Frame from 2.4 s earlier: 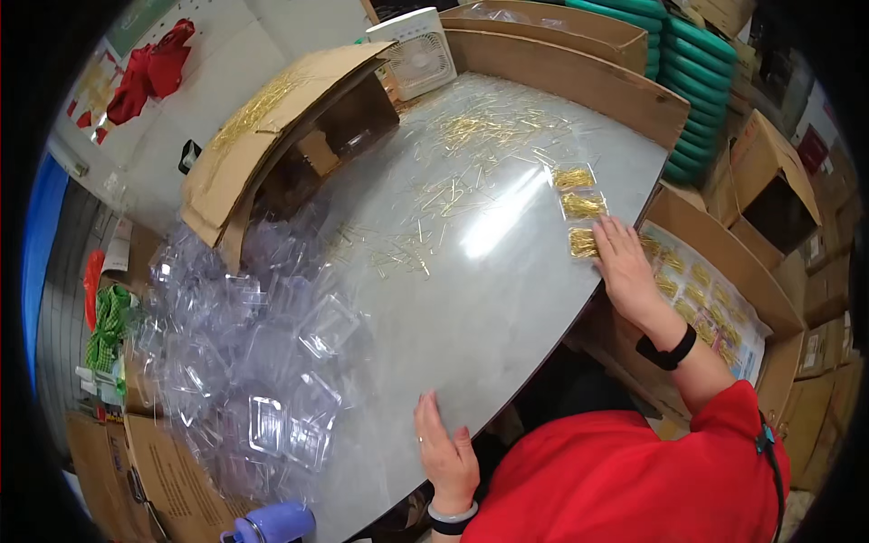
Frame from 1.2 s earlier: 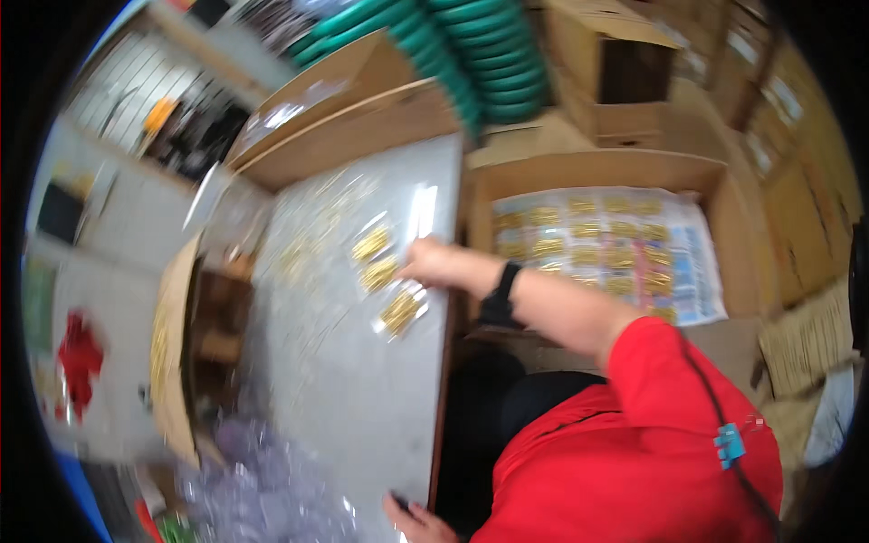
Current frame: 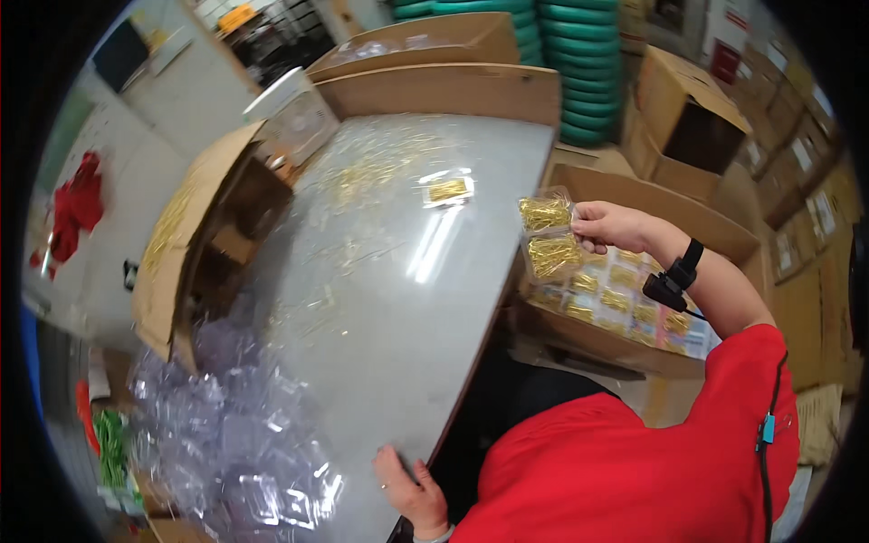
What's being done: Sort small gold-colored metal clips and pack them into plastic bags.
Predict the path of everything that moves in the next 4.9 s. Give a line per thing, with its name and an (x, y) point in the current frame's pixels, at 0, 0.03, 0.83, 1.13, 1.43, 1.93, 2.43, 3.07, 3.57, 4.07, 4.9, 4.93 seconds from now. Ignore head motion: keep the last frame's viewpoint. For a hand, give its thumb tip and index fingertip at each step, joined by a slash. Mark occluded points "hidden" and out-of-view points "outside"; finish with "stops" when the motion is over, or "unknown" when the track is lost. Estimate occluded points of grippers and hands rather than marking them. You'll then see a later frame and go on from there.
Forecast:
pair of clear packs of gold clips: (550, 233) (563, 234) (714, 283) (712, 289) (709, 283) stops
clear pack of gold clips: (447, 190) (447, 190) (447, 190) (447, 190) (447, 190) (447, 190) (447, 190) (447, 190) (443, 194) (654, 225) (704, 320) (703, 320)
left hand: (415, 462)/(389, 448) (414, 463)/(388, 449) (400, 470)/(376, 456) (402, 469)/(375, 457) (398, 471)/(371, 461) (396, 471)/(370, 461) (403, 474)/(377, 464) (425, 465)/(396, 454) (421, 461)/(393, 451) (411, 463)/(389, 454) (398, 461)/(375, 447) (398, 462)/(375, 447)
right hand: (570, 224)/(577, 233) (584, 226)/(591, 235) (722, 284)/(726, 289) (721, 294)/(725, 295) (717, 288)/(719, 290) (713, 291)/(717, 295) (719, 278)/(722, 284) (477, 181)/(480, 189) (461, 190)/(467, 196) (671, 226)/(669, 231) (716, 324)/(715, 327) (715, 323)/(715, 326)

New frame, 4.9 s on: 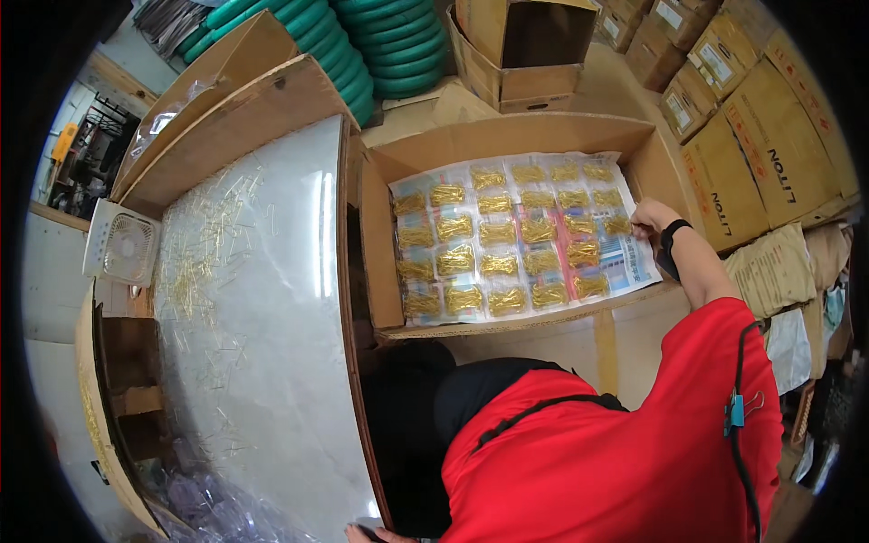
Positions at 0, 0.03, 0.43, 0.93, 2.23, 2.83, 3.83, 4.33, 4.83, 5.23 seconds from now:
bunch of loose gold clips: hidden hidden hidden hidden (280, 465) (281, 450) (338, 504) (340, 499) (351, 506) (356, 506)
left hand: (368, 528)/(343, 525) (368, 528)/(343, 525) (365, 528)/(339, 525) (386, 525)/(360, 522) (385, 511)/(361, 514) (387, 519)/(358, 517) (379, 507)/(337, 520) (382, 509)/(339, 516) (379, 508)/(324, 519) (375, 499)/(331, 513)
right hand: (632, 223)/(633, 227) (631, 222)/(632, 226) (632, 201)/(634, 209) (392, 267)/(367, 226) (328, 467)/(304, 474) (330, 482)/(306, 473) (348, 474)/(326, 485) (348, 466)/(282, 469) (362, 471)/(335, 488) (382, 496)/(340, 506)

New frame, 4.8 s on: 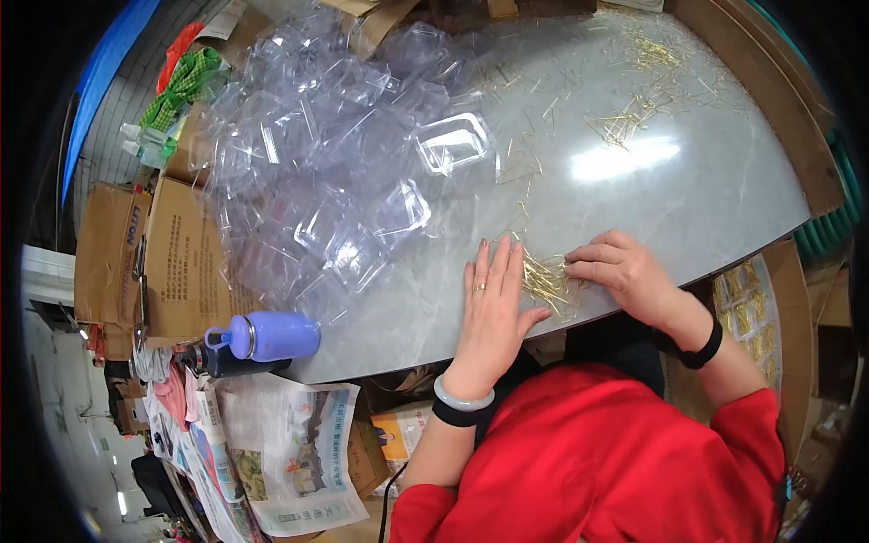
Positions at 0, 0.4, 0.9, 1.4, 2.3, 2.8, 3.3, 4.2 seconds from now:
bunch of loose gold clips: (545, 278) (548, 285) (538, 280) (567, 275) (568, 266) (540, 282) (546, 273) (559, 275)
left hand: (540, 310)/(517, 245) (557, 304)/(527, 253) (546, 309)/(509, 257) (554, 308)/(538, 256) (548, 291)/(548, 246) (514, 308)/(502, 257) (533, 315)/(512, 252) (552, 300)/(541, 254)
right hand: (594, 286)/(572, 259) (566, 313)/(552, 268) (555, 279)/(522, 224) (577, 297)/(569, 225) (571, 296)/(563, 232) (564, 308)/(547, 253) (578, 277)/(572, 227) (585, 289)/(578, 238)

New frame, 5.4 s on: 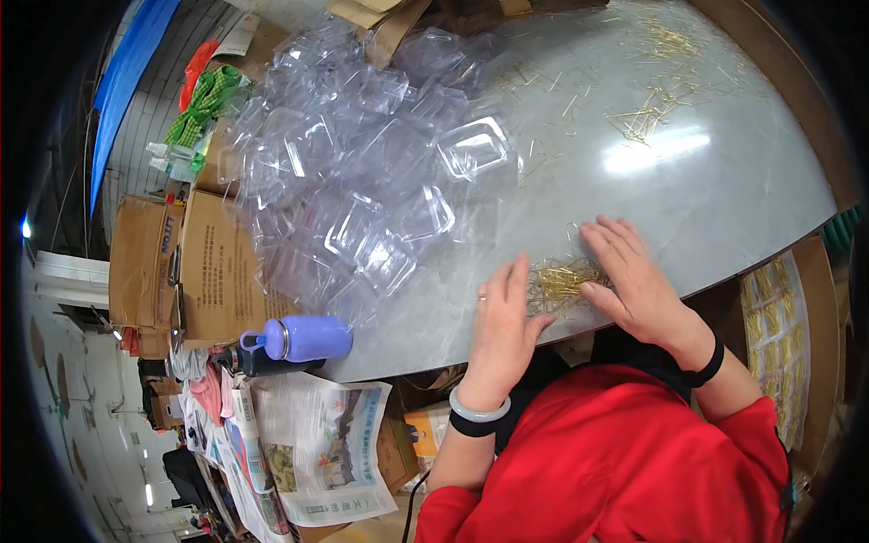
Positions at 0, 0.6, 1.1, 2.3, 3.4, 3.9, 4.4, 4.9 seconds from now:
bunch of loose gold clips: (565, 282) (558, 282) (565, 286) (590, 285) (590, 278) (597, 286) (590, 279) (581, 282)
left hand: (540, 314)/(522, 263) (543, 309)/(527, 263) (555, 306)/(541, 262) (559, 299)/(561, 276) (589, 297)/(576, 250) (594, 307)/(582, 257) (590, 300)/(575, 254) (580, 297)/(560, 241)
right hand: (580, 294)/(583, 238) (582, 319)/(561, 266) (585, 313)/(561, 263) (618, 300)/(595, 256) (625, 292)/(598, 247) (609, 301)/(597, 257) (611, 287)/(597, 251) (596, 297)/(577, 259)

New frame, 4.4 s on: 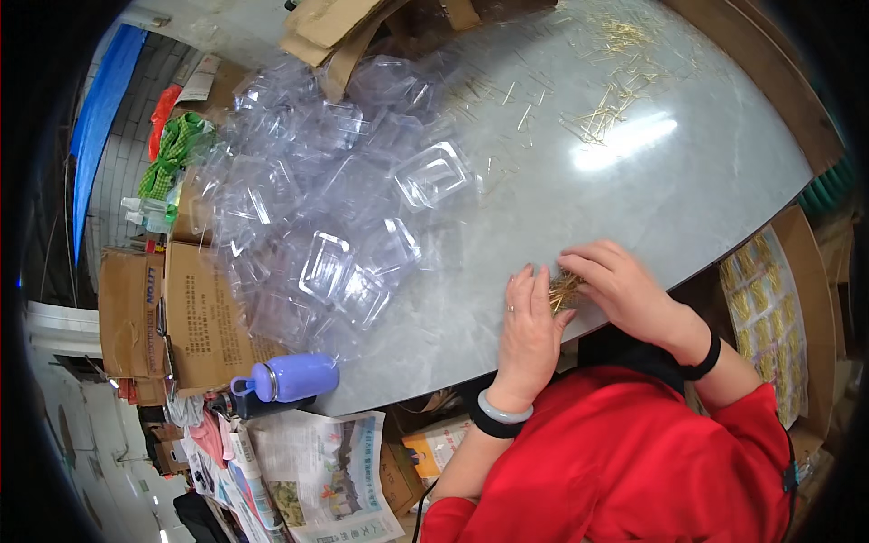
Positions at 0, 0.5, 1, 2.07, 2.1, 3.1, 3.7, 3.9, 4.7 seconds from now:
bunch of loose gold clips: (562, 289) (553, 294) (542, 305) (548, 302) (549, 302) (559, 266) (553, 269) (535, 282) (515, 315)
clear plastic blister tray: (443, 246) (443, 246) (443, 246) (443, 246) (443, 246) (479, 272) (550, 381) (548, 371) (525, 315)
left hand: (566, 309)/(545, 267) (555, 308)/(528, 257) (530, 331)/(506, 297) (543, 316)/(535, 277) (543, 317)/(534, 278) (473, 292)/(461, 287) (524, 390)/(519, 401) (537, 377)/(533, 387) (516, 337)/(509, 340)
right hand: (585, 295)/(566, 261) (570, 306)/(546, 272) (581, 297)/(548, 276) (571, 314)/(544, 277) (571, 313)/(545, 278) (587, 267)/(573, 248) (581, 277)/(568, 258) (566, 287)/(551, 269) (556, 315)/(528, 296)

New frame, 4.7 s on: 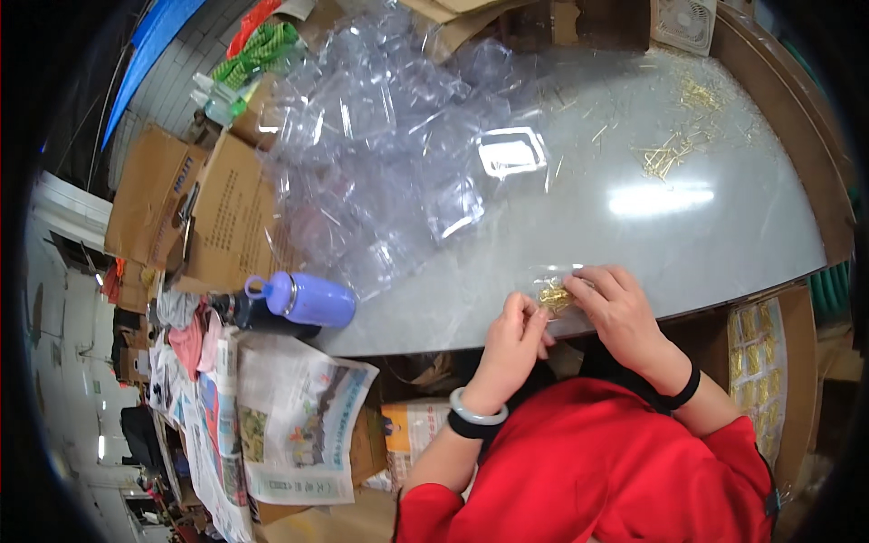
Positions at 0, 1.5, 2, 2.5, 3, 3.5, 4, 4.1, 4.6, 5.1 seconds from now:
bunch of loose gold clips: (554, 297) (586, 289) (585, 295) (579, 294) (575, 289) (577, 291) (568, 292) (564, 294) (558, 305) (566, 291)
clear plastic blister tray: (561, 301) (590, 287) (590, 293) (587, 293) (581, 290) (582, 291) (572, 292) (568, 293) (556, 304) (568, 290)
left hand: (547, 320)/(538, 322) (583, 318)/(571, 261) (578, 308)/(568, 277) (574, 308)/(565, 276) (568, 305)/(563, 276) (568, 306)/(560, 277) (568, 312)/(559, 269) (562, 317)/(551, 265) (535, 311)/(526, 259) (573, 321)/(549, 269)
right hand: (589, 309)/(572, 282) (602, 316)/(604, 259) (613, 299)/(613, 279) (605, 315)/(617, 302) (598, 299)/(605, 293) (588, 306)/(598, 284) (574, 340)/(582, 285) (569, 341)/(579, 279) (559, 331)/(557, 291) (634, 207)/(646, 161)

